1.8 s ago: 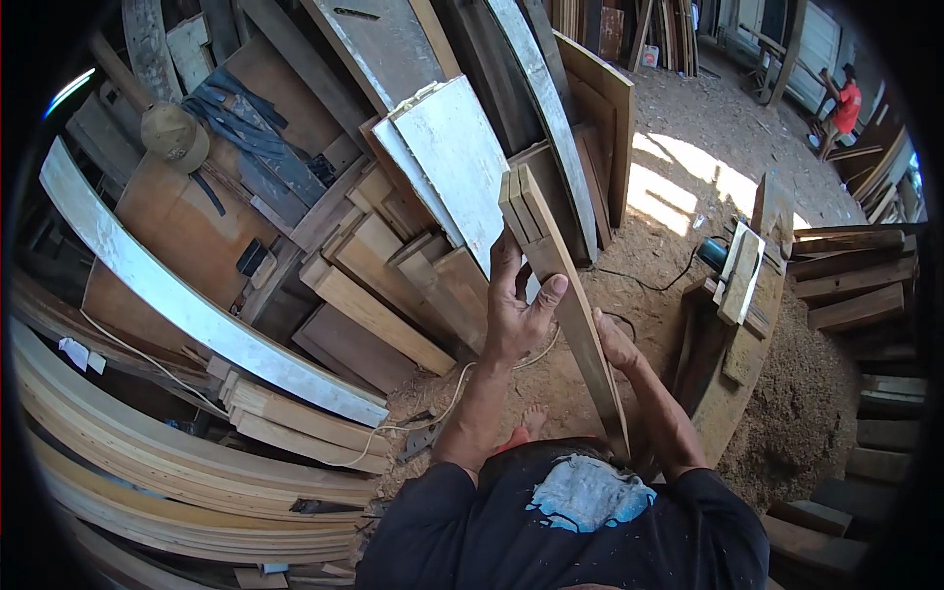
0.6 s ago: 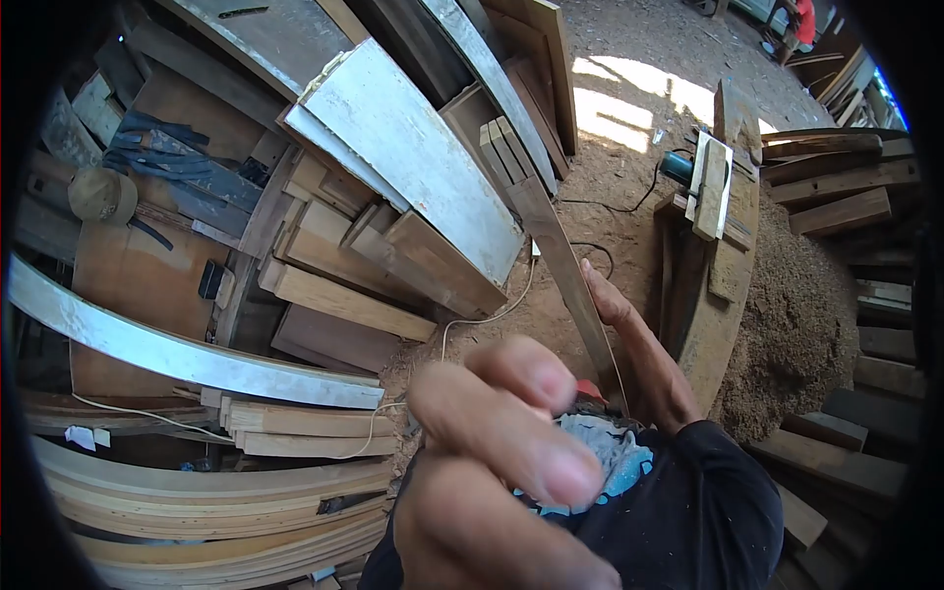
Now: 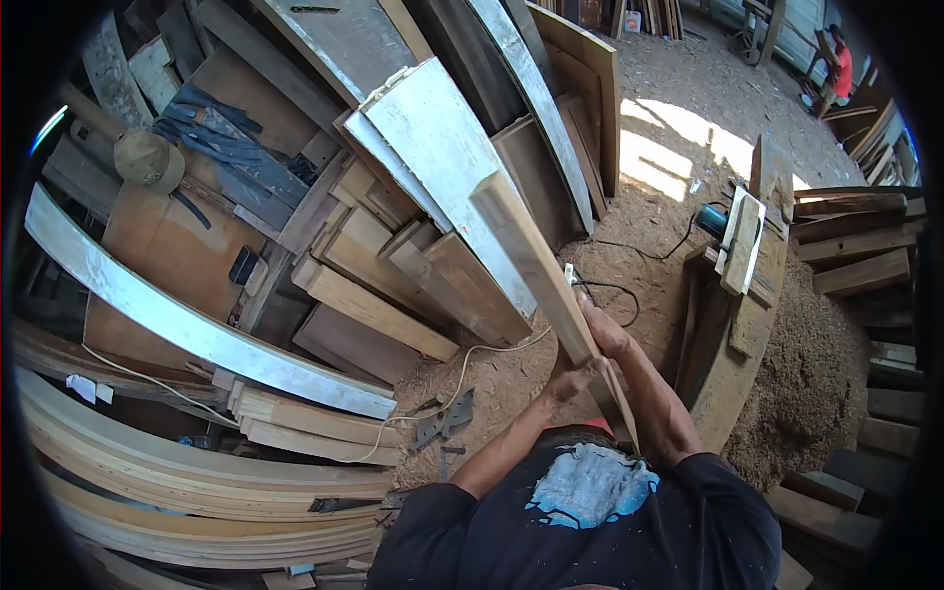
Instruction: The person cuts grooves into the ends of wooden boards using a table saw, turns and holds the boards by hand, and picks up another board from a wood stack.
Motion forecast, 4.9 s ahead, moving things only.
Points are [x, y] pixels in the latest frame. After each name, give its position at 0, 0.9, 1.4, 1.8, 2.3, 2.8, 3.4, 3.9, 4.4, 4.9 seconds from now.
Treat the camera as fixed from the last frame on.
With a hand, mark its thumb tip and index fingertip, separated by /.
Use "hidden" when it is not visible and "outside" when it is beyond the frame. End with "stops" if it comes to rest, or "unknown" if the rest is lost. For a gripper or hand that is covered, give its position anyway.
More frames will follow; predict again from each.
light wooden board with grooved ends: [561, 307] [582, 360] [583, 360] [579, 371] [579, 373] [544, 312] [533, 325] [528, 312] [540, 301] [608, 356]
left hand: [597, 363]/[575, 317] [484, 337]/[498, 333] [481, 340]/[503, 338] [502, 356]/[532, 354] [520, 359]/[554, 368] [547, 352]/[565, 317] [520, 338]/[559, 338] [510, 311]/[543, 311] [516, 300]/[552, 302] [580, 321]/[589, 322]
right hand: [582, 291]/[557, 307] [708, 363]/[696, 345] [705, 375]/[697, 339] [672, 392]/[678, 356] [645, 384]/[648, 348] [571, 349]/[589, 299] [571, 400]/[578, 347] [608, 414]/[614, 371] [601, 406]/[608, 371] [641, 399]/[645, 365]

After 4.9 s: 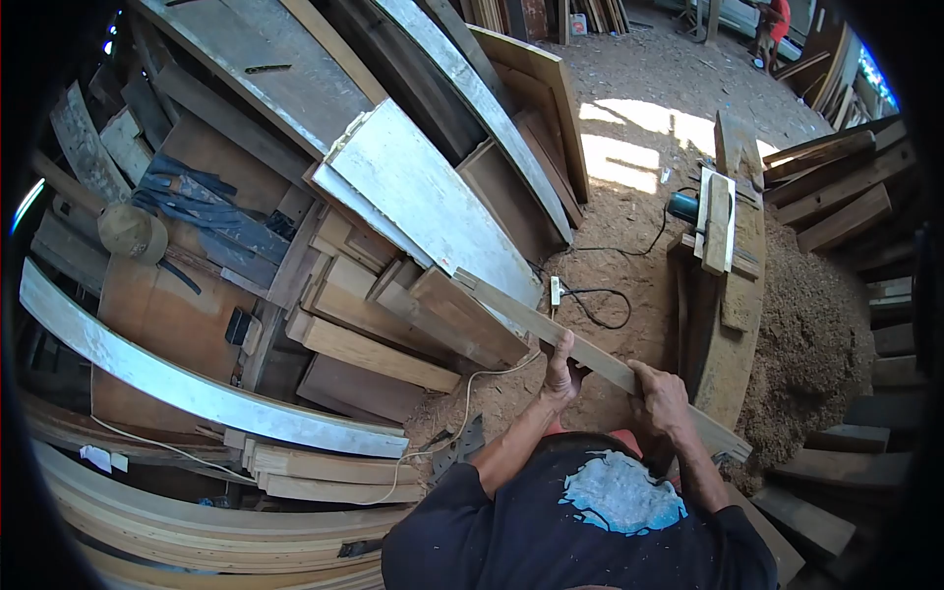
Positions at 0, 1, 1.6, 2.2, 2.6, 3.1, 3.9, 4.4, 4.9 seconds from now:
light wooden board with grooved ends: [597, 361] [863, 346] [861, 211] [827, 167] [819, 153] [808, 138] [796, 120] [787, 110] [783, 93]
left hand: [564, 333]/[574, 332] [821, 414]/[833, 296] [900, 240]/[886, 140] [861, 168]/[841, 92] [849, 154]/[824, 80] [839, 138]/[817, 70] [824, 111]/[804, 54] [814, 99]/[800, 55] [806, 84]/[789, 32]
right hand: [637, 396]/[634, 364] [826, 395]/[834, 383] [785, 275]/[788, 274] [769, 225]/[772, 230] [766, 215]/[770, 220] [763, 195]/[767, 206] [759, 168]/[762, 176] [755, 156]/[760, 155] [751, 143]/[756, 145]

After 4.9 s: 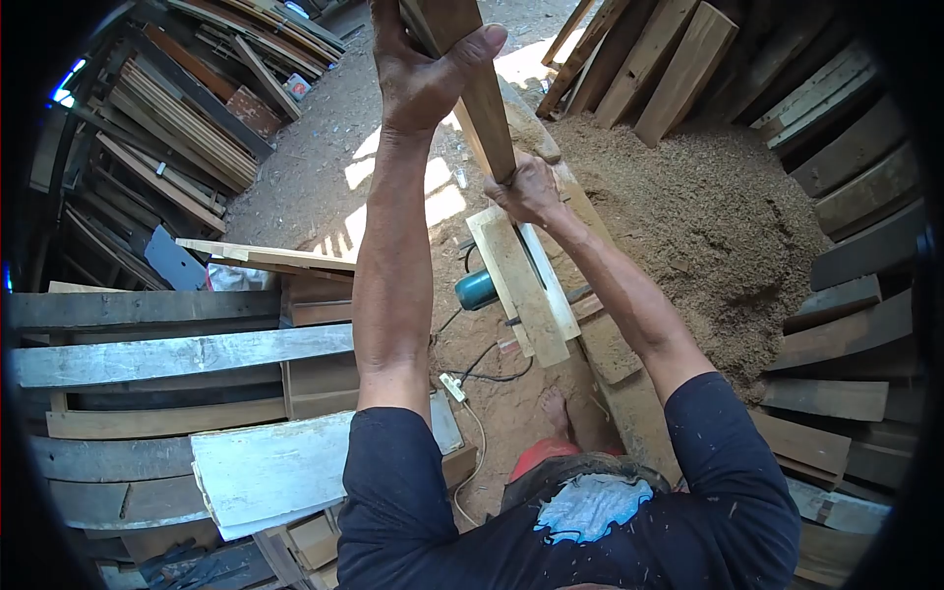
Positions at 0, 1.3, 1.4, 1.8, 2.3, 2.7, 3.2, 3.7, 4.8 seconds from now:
light wooden board with grooved ends: [472, 74] [617, 267] [622, 256] [621, 238] [584, 202] [555, 172] [527, 141] [507, 119] [669, 200]
left hand: [494, 33]/outside [699, 320]/[667, 225] [704, 329]/[674, 214] [710, 326]/[615, 146] [656, 259]/[589, 149] [623, 212]/[548, 108] [565, 138]/[469, 35] [537, 101]/[455, 15] [566, 472]/[232, 421]
right hand: [490, 181]/[500, 170] [581, 372]/[594, 283] [580, 365]/[591, 320] [573, 342]/[584, 328] [560, 311]/[573, 300] [548, 285]/[558, 273] [528, 247]/[538, 232] [509, 215]/[518, 195] [830, 253]/[759, 133]

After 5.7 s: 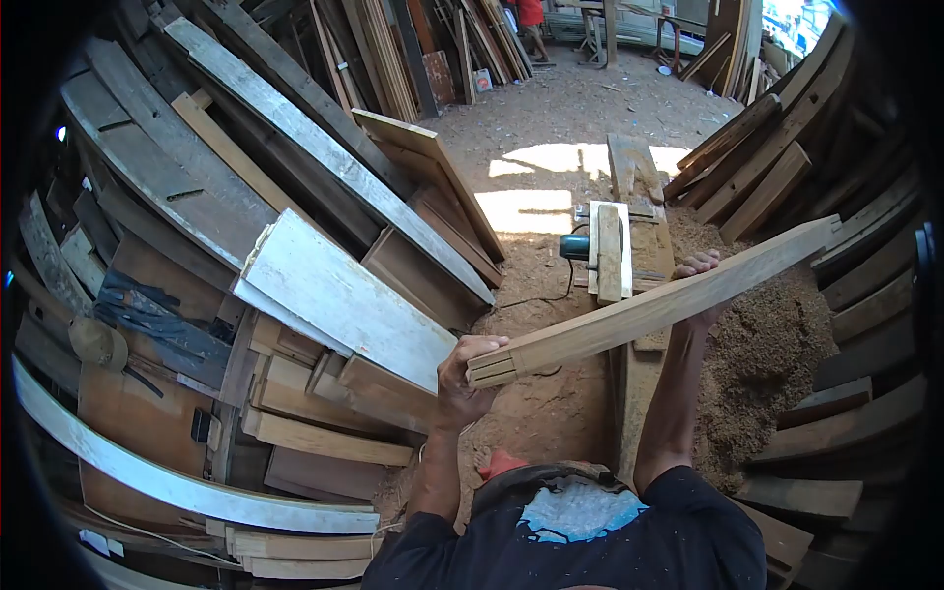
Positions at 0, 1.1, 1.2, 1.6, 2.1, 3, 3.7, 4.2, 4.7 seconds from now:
light wooden board with grooved ends: [649, 310] [374, 412] [373, 414] [387, 402] [395, 395] [422, 496] [304, 490] [316, 481] [302, 468]
left hand: [515, 375]/[495, 347] [301, 432]/[276, 416] [300, 436]/[278, 420] [312, 483]/[299, 459] [335, 499]/[313, 474] [352, 518]/[337, 502] [285, 489]/[280, 492] [293, 485]/[285, 487] [313, 461]/[312, 465]
right hand: [739, 269]/[719, 256] [431, 387]/[423, 392] [429, 385]/[422, 389] [416, 351]/[405, 355] [425, 335]/[401, 339] [417, 457]/[414, 470] [401, 430]/[408, 433] [399, 430]/[405, 434] [392, 427]/[399, 433]

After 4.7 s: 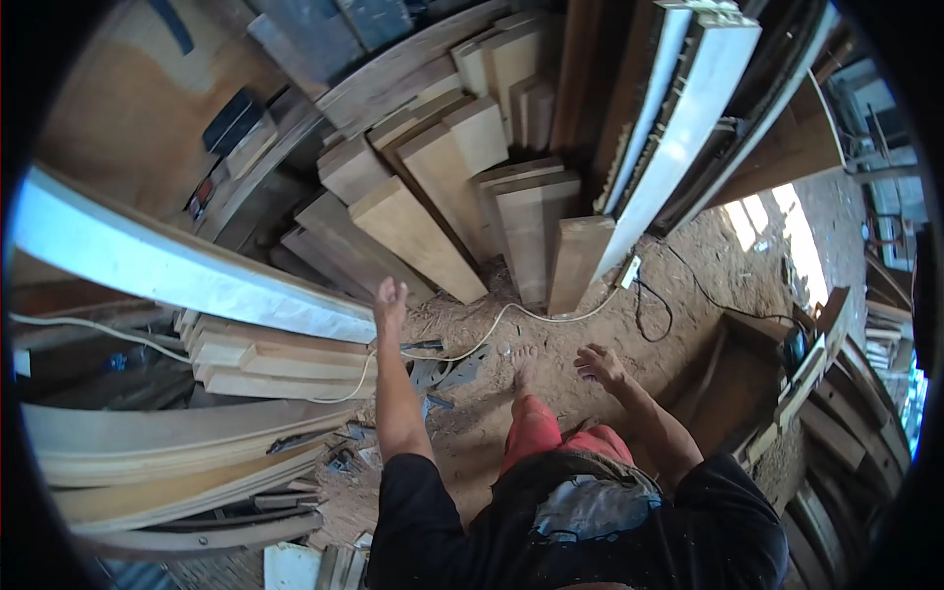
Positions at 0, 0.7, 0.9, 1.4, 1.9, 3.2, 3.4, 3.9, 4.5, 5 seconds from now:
reddish-brown wooden board: [577, 264] [582, 260] [593, 272] [739, 342] [749, 354] [754, 484] [753, 491] [750, 470] [757, 452] [760, 448]
left hand: [406, 282]/[392, 277] [577, 249]/[561, 218] [593, 274]/[581, 251] [755, 359]/[747, 320] [770, 413]/[764, 355] [764, 509]/[771, 472] [761, 518]/[761, 486] [770, 477]/[758, 454] [773, 463]/[761, 446] [776, 454]/[767, 447]
right hand: [583, 349]/[579, 355] [617, 372]/[612, 381] [620, 376]/[614, 383] [643, 378]/[670, 351] [720, 437]/[733, 403] [724, 559]/[731, 520] [715, 562]/[724, 531] [745, 521]/[740, 498] [751, 506]/[743, 484] [755, 499]/[747, 477]

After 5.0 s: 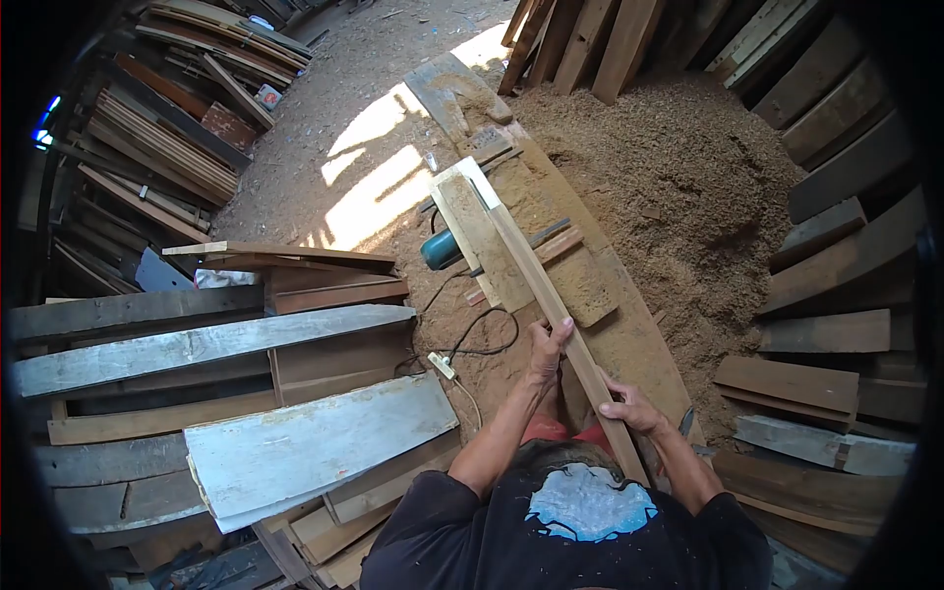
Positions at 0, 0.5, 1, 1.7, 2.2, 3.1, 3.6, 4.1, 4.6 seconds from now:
reddish-brown wooden board: [566, 332] [577, 347] [640, 370] [608, 360] [589, 358] [571, 339] [567, 329] [583, 350] [662, 398]
left hand: [566, 321]/[565, 321] [559, 328]/[572, 325] [644, 398]/[626, 362] [637, 386]/[589, 343] [599, 364]/[575, 344] [574, 328]/[560, 325] [567, 315]/[567, 319] [557, 334]/[574, 334] [648, 394]/[664, 375]
right hand: [603, 411]/[597, 370] [615, 419]/[601, 382] [670, 412]/[649, 409] [644, 407]/[615, 415] [640, 418]/[611, 402] [609, 401]/[593, 373] [604, 388]/[587, 365] [622, 408]/[602, 382] [642, 507]/[649, 463]

